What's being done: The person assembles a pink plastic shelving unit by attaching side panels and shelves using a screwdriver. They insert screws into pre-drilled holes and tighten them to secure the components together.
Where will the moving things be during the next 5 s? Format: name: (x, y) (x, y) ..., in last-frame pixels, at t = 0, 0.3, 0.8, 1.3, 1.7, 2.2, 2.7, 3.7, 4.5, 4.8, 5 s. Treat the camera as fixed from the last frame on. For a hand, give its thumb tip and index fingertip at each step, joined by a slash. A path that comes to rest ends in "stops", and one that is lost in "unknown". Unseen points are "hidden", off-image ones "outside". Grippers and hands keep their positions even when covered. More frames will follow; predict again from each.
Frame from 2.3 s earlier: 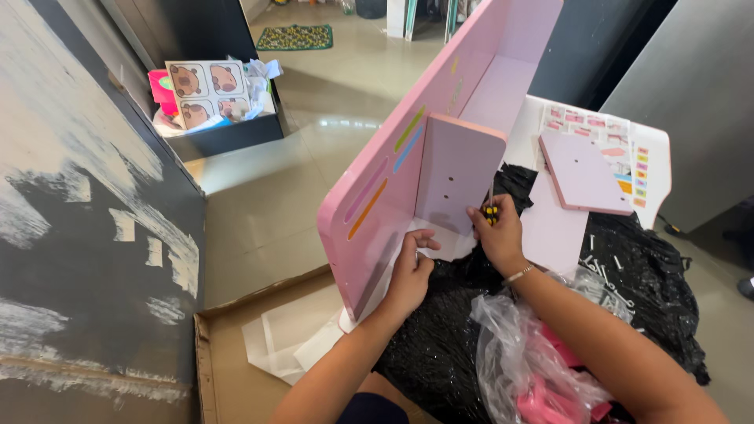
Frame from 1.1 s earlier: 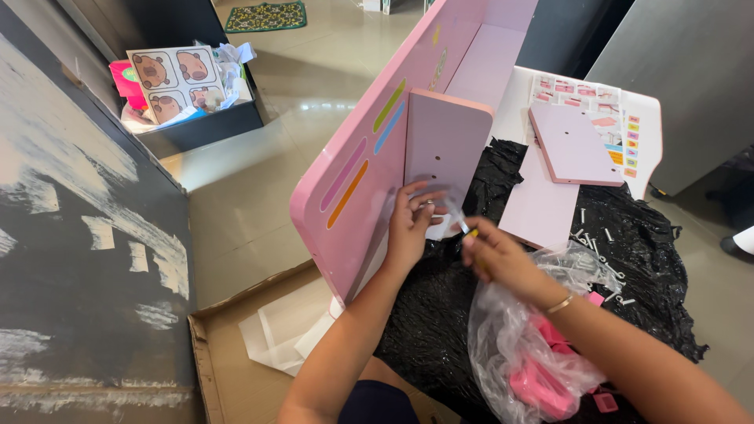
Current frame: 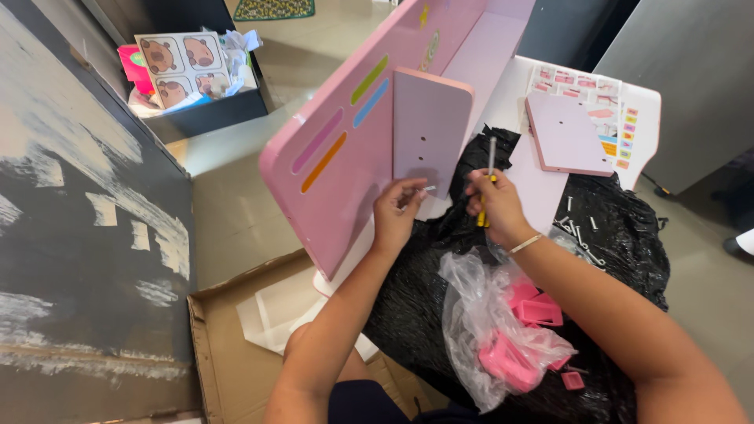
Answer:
yellow and black screwdriver: (489, 184) (480, 173) (465, 160) (462, 163) (459, 163) stops
small silver screw: (428, 188) (410, 177) (409, 156) (407, 157) (404, 154) (399, 154) (397, 150) stops
small lilac side panel with two holes: (429, 138) (432, 140) (425, 130) (426, 133) (423, 130) (425, 128) (422, 124) (422, 118) (430, 116) stops
left hand: (425, 194)/(424, 182) (409, 182)/(404, 174) (409, 163)/(402, 161) (408, 161)/(402, 156) (403, 161)/(397, 159) (399, 161)/(391, 159) (397, 158)/(387, 156) (394, 153)/(380, 148) (392, 152)/(384, 151) (394, 150)/(383, 149) (399, 150)/(389, 149)
right hand: (476, 174)/(474, 177) (469, 157)/(468, 169) (454, 146)/(453, 155) (455, 146)/(453, 156) (451, 141)/(447, 153) (452, 138)/(446, 148) (449, 134)/(444, 144) (443, 130)/(444, 146) (454, 129)/(451, 142) (452, 132)/(446, 139) (451, 134)/(445, 143)

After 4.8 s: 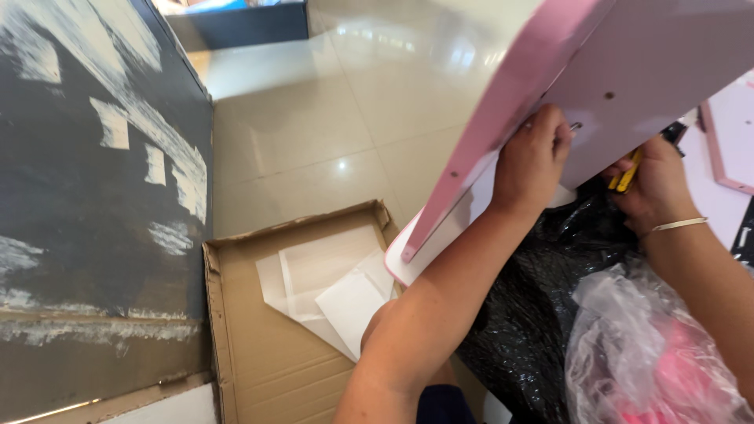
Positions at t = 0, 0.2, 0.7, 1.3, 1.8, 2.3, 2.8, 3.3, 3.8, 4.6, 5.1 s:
yellow and black screwdriver: (631, 166) (630, 167) (621, 175) (636, 168) (636, 164) (638, 166) (633, 166) (642, 163) (678, 154) (697, 259) (689, 260)
small silver screw: (573, 127) (581, 128) (596, 137) (614, 147) (610, 141) (611, 140) (614, 137) (711, 172) outside stops
small lilac side panel with two holes: (626, 90) (663, 89) outside outside outside outside outside outside outside stops
large pink decorated back panel with shelf: (518, 94) (518, 94) (518, 94) (518, 94) (518, 94) (518, 94) (518, 94) (518, 94) (518, 94) outside outside
left hand: (569, 131)/(558, 127) (578, 133)/(567, 130) (577, 143)/(575, 131) (594, 152)/(585, 140) (588, 149)/(579, 143) (590, 145)/(579, 139) (587, 146)/(585, 137) (718, 182)/(744, 152) (558, 246)/(529, 256) (494, 252)/(475, 246) (497, 254)/(475, 248)
right hand: (638, 117)/(625, 126) (636, 120)/(624, 132) (628, 133)/(618, 146) (634, 132)/(625, 146) (638, 130)/(625, 147) (634, 130)/(624, 147) (633, 130)/(624, 142) (651, 129)/(631, 149) (705, 128)/(708, 119) (683, 286)/(697, 229) (675, 287)/(689, 232)

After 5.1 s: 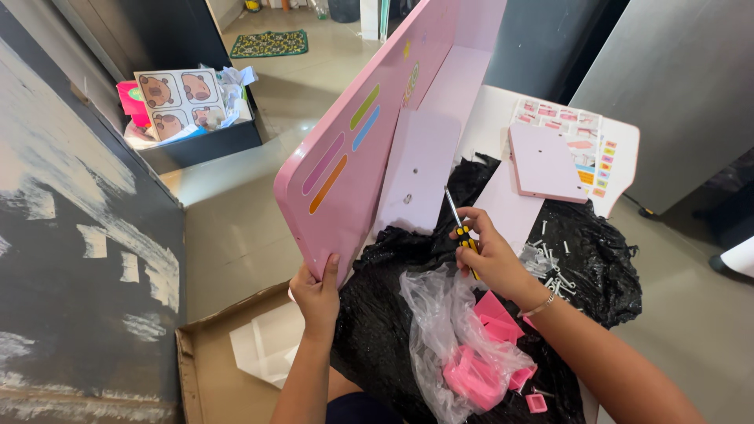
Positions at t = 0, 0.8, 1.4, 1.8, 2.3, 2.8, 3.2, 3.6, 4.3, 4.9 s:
yellow and black screwdriver: (462, 233) (480, 225) (451, 195) (455, 184) (439, 176) (434, 180) (435, 181) (445, 189) (435, 188) (434, 191)
small silver screw: (408, 199) (408, 199) (408, 199) (408, 199) (408, 199) (408, 199) (372, 183) (354, 177) (332, 172) (334, 171)
small lilac side panel with two holes: (419, 171) (419, 171) (410, 171) (407, 161) (394, 157) (384, 159) (376, 155) (372, 149) (347, 146) (346, 146)
large pink decorated back panel with shelf: (388, 91) (375, 86) (374, 88) (377, 85) (378, 82) stops
left hand: (334, 254)/(328, 255) (310, 246)/(306, 260) (322, 259)/(308, 249) (321, 268)/(315, 278) (320, 267)/(315, 276) (380, 243)/(368, 226) (398, 186)/(389, 178) (391, 184)/(386, 180) (380, 180)/(377, 176) (385, 179)/(382, 176)
right hand: (459, 253)/(457, 216) (460, 232)/(463, 211) (429, 194)/(435, 196) (431, 182)/(436, 179) (416, 175)/(423, 171) (410, 179)/(420, 179) (412, 179)/(423, 178) (440, 167)/(439, 177) (431, 165)/(425, 173) (433, 166)/(426, 174)

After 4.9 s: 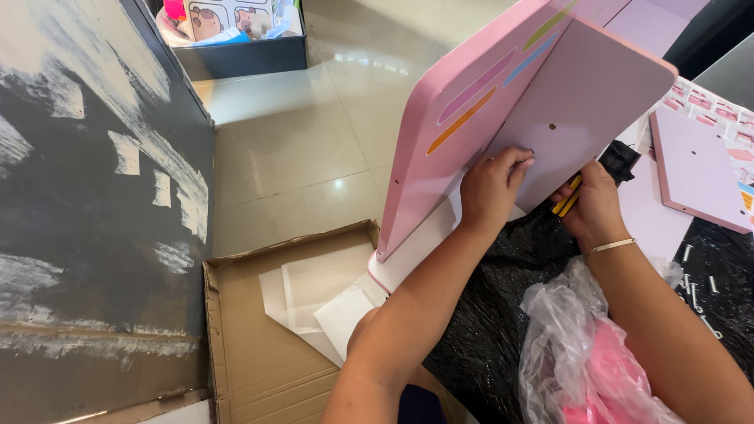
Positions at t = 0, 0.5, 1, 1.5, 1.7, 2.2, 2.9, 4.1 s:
yellow and black screwdriver: (575, 186) (575, 186) (596, 177) (631, 181) (644, 180) (616, 212) (612, 204) (596, 182)
small silver screw: (528, 153) (527, 150) (542, 148) (639, 165) (680, 172) outside hidden (671, 159)
small lilac side panel with two holes: (570, 121) (574, 117) (567, 118) (549, 125) (545, 124) (586, 117) (585, 119) (568, 121)
left hand: (530, 162)/(524, 156) (528, 156)/(525, 151) (526, 156)/(522, 151) (531, 158)/(526, 155) (533, 164)/(529, 161) (539, 168)/(536, 164) (549, 163)/(543, 159) (530, 162)/(524, 157)
right hand: (583, 153)/(572, 161) (584, 152)/(571, 163) (588, 156)/(596, 154) (636, 163)/(628, 158) (631, 158)/(635, 160) (593, 193)/(607, 188) (595, 192)/(602, 192) (569, 168)/(590, 168)

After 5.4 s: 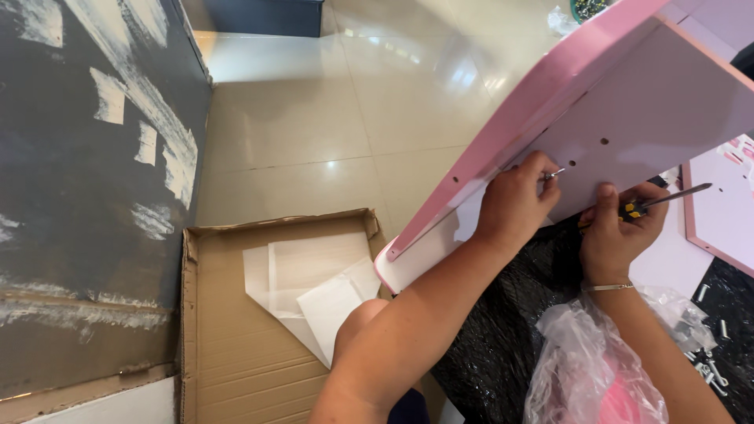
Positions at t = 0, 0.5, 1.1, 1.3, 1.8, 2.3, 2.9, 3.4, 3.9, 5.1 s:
yellow and black screwdriver: (639, 207) (640, 208) (641, 205) (642, 206) (636, 207) (636, 208) (624, 207) (624, 208) (623, 210) (617, 221)
small lilac side panel with two holes: (624, 132) (608, 133) (601, 137) (601, 136) (592, 139) (611, 135) (633, 140) (613, 135) (614, 135) (681, 169)
left hand: (554, 182)/(550, 168) (550, 179)/(547, 166) (547, 174)/(545, 159) (547, 171)/(544, 159) (547, 172)/(544, 160) (559, 173)/(552, 163) (557, 177)/(553, 167) (554, 174)/(549, 165) (559, 174)/(552, 166) (571, 183)/(549, 185)
right hand: (604, 187)/(628, 193) (609, 195)/(630, 193) (611, 196)/(633, 193) (612, 191)/(634, 193) (609, 188)/(628, 194) (607, 191)/(626, 192) (608, 188)/(607, 190) (602, 184)/(608, 184) (599, 185)/(606, 183) (596, 201)/(605, 187)

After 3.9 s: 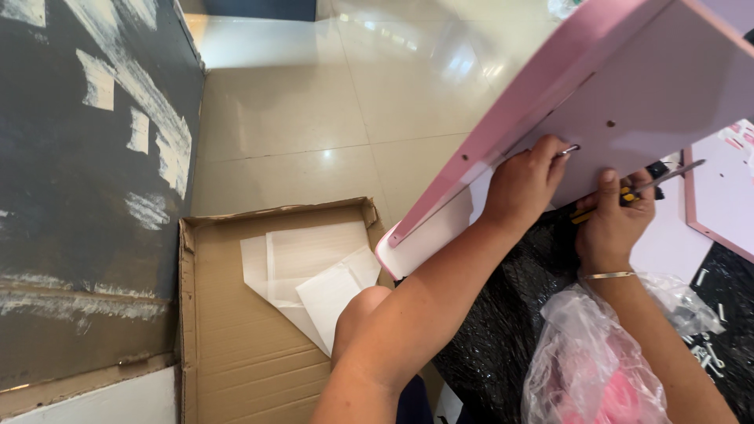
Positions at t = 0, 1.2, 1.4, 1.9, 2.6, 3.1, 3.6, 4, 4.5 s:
yellow and black screwdriver: (631, 194) (624, 205) (625, 208) (622, 205) (618, 200) (607, 198) outside (742, 271) (716, 306)
small silver screw: (569, 150) (560, 162) (556, 162) (558, 166) (556, 161) (626, 127) outside stops
small lilac side panel with two holes: (630, 114) (669, 145) (668, 150) (665, 150) (660, 149) (655, 141) outside stops
large pink decorated back panel with shelf: (554, 73) (554, 73) (554, 73) (554, 73) (554, 73) (554, 73) (554, 73) (554, 73) (606, 96)
left hand: (568, 157)/(560, 150) (579, 167)/(556, 169) (579, 169)/(559, 165) (578, 177)/(563, 166) (564, 177)/(562, 167) (658, 182)/(651, 165) unknown
right hand: (608, 169)/(614, 167) (604, 185)/(613, 171) (604, 186)/(614, 171) (601, 187)/(608, 170) (587, 190)/(598, 176) (586, 189)/(623, 169) outside (718, 289)/(718, 244) (690, 304)/(685, 268)

